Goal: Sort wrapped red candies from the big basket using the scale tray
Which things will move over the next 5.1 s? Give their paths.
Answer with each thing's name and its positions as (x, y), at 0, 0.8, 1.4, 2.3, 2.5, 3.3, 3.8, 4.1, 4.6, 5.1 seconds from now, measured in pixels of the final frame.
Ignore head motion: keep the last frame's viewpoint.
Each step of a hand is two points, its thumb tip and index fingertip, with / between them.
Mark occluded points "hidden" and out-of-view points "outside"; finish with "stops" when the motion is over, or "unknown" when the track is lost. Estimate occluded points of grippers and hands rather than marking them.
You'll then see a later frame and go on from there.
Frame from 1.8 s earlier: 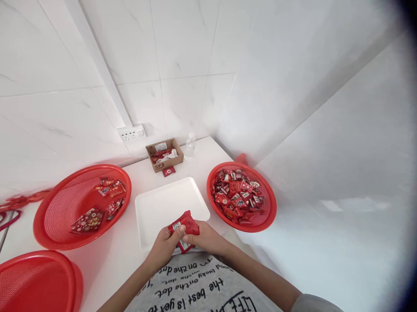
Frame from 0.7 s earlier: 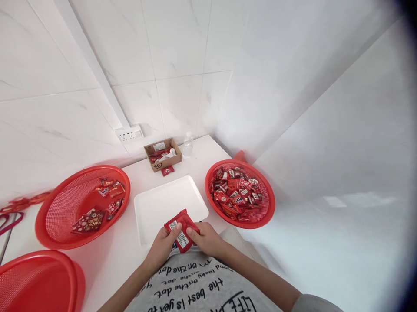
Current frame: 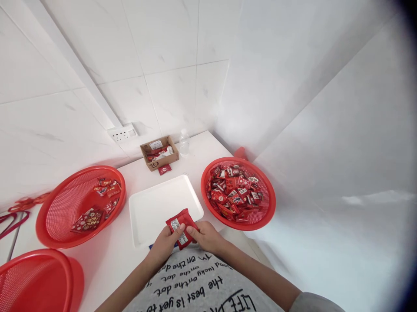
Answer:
red candy packet with white label: (182, 229) (181, 204) hidden hidden hidden hidden (181, 207) stops
small red and gold candy: hidden hidden hidden hidden hidden hidden hidden (230, 194) (211, 209) (207, 211)
left hand: (185, 222)/(190, 224) (182, 209)/(175, 198) unknown
right hand: (187, 227)/(192, 240) (227, 203)/(219, 198) (213, 195)/(209, 188) (222, 204)/(217, 196) (222, 205)/(217, 199) (223, 197)/(220, 198) (240, 183)/(233, 184) (233, 191)/(227, 190) (222, 210)/(214, 202) (225, 211)/(219, 199)

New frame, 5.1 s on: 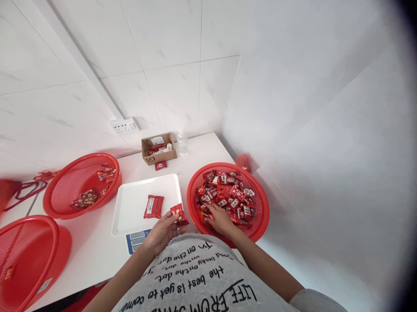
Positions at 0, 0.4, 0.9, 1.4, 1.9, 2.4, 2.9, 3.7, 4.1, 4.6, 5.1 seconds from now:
small red and gold candy: (179, 215) (179, 217) (181, 218) (180, 219) (181, 219) (181, 220) (180, 219) (155, 213) (137, 208) (130, 209) (130, 211)
red candy packet with yellow label: hidden (207, 214) (226, 190) (222, 202) stops
red candy packet with black character: hidden hidden hidden hidden (203, 214) (205, 213) (212, 209) (201, 209) (187, 210) (152, 226) (128, 238)
left hand: (180, 215)/(182, 212) (180, 215)/(182, 213) (182, 217)/(185, 215) (182, 218)/(184, 215) (182, 219)/(184, 216) (182, 218)/(183, 216) (181, 217)/(183, 216) (157, 210)/(156, 208) (134, 206)/(136, 204) (137, 225)/(140, 217) (124, 237)/(133, 235)
right hand: (206, 219)/(204, 205) (214, 211)/(207, 204) (234, 191)/(234, 180) (203, 220)/(197, 207) (207, 223)/(199, 212) (205, 216)/(204, 211) (207, 205)/(208, 210) (197, 209)/(198, 211) (183, 211)/(185, 211) (147, 227)/(150, 232) (121, 242)/(129, 246)

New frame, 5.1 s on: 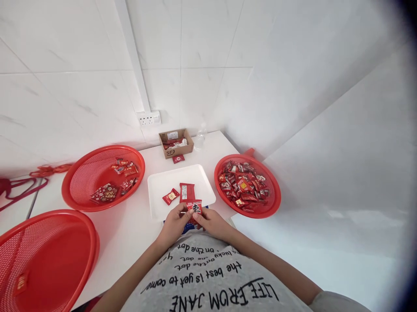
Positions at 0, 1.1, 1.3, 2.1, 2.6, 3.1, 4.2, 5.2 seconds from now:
red candy packet with black character: (195, 211) (202, 210) (202, 213) (203, 211) (205, 213) (202, 215) (203, 213) (206, 202)
left hand: (194, 209)/(196, 209) (205, 215)/(209, 210) (205, 216)/(210, 214) (208, 219)/(211, 210) (208, 216)/(212, 216) (210, 218)/(208, 220) (210, 207)/(210, 216) (209, 209)/(209, 202)
right hand: (193, 212)/(192, 219) (202, 209)/(199, 223) (204, 208)/(201, 225) (199, 211)/(197, 219) (200, 218)/(200, 223) (200, 220)/(197, 225) (202, 217)/(196, 219) (205, 202)/(203, 203)

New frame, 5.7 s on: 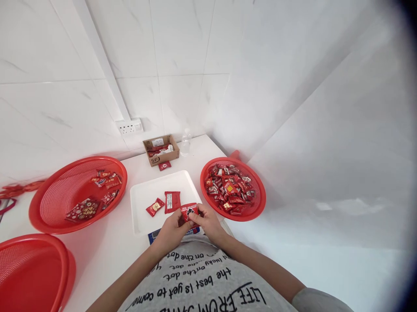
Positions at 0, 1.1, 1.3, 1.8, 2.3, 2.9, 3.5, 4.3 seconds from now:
red candy packet with black character: (190, 213) (187, 227) (187, 226) (188, 220) (187, 218) (189, 221) stops
left hand: (193, 220)/(193, 216) (194, 228)/(194, 231) (193, 226)/(192, 230) (189, 220)/(194, 221) (186, 216)/(191, 218) (186, 215)/(187, 227) (192, 222)/(190, 227) (193, 221)/(194, 224)
right hand: (189, 214)/(190, 215) (181, 218)/(191, 225) (182, 217)/(194, 225) (187, 208)/(186, 219) (186, 215)/(180, 218) (183, 218)/(187, 229) (183, 220)/(182, 228) (190, 214)/(183, 227)

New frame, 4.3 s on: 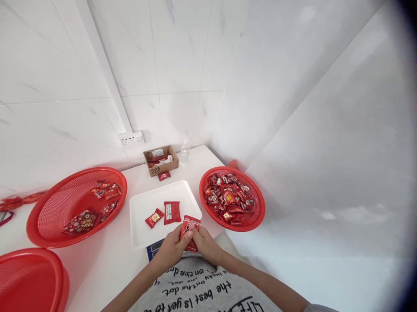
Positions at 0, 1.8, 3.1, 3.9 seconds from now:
red candy packet with black character: (190, 231) (191, 232) (187, 222) (196, 225)
left hand: (192, 230)/(193, 234) (188, 238)/(193, 240) (186, 227)/(192, 226) (200, 224)/(200, 234)

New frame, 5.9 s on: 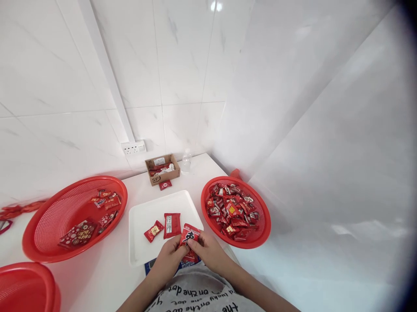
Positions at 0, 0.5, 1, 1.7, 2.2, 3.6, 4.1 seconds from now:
left hand: (190, 244)/(195, 246) (192, 239)/(196, 241) (187, 235)/(193, 232) (187, 239)/(187, 240) (188, 237)/(191, 236) (193, 245)/(199, 245) (193, 243)/(198, 248)

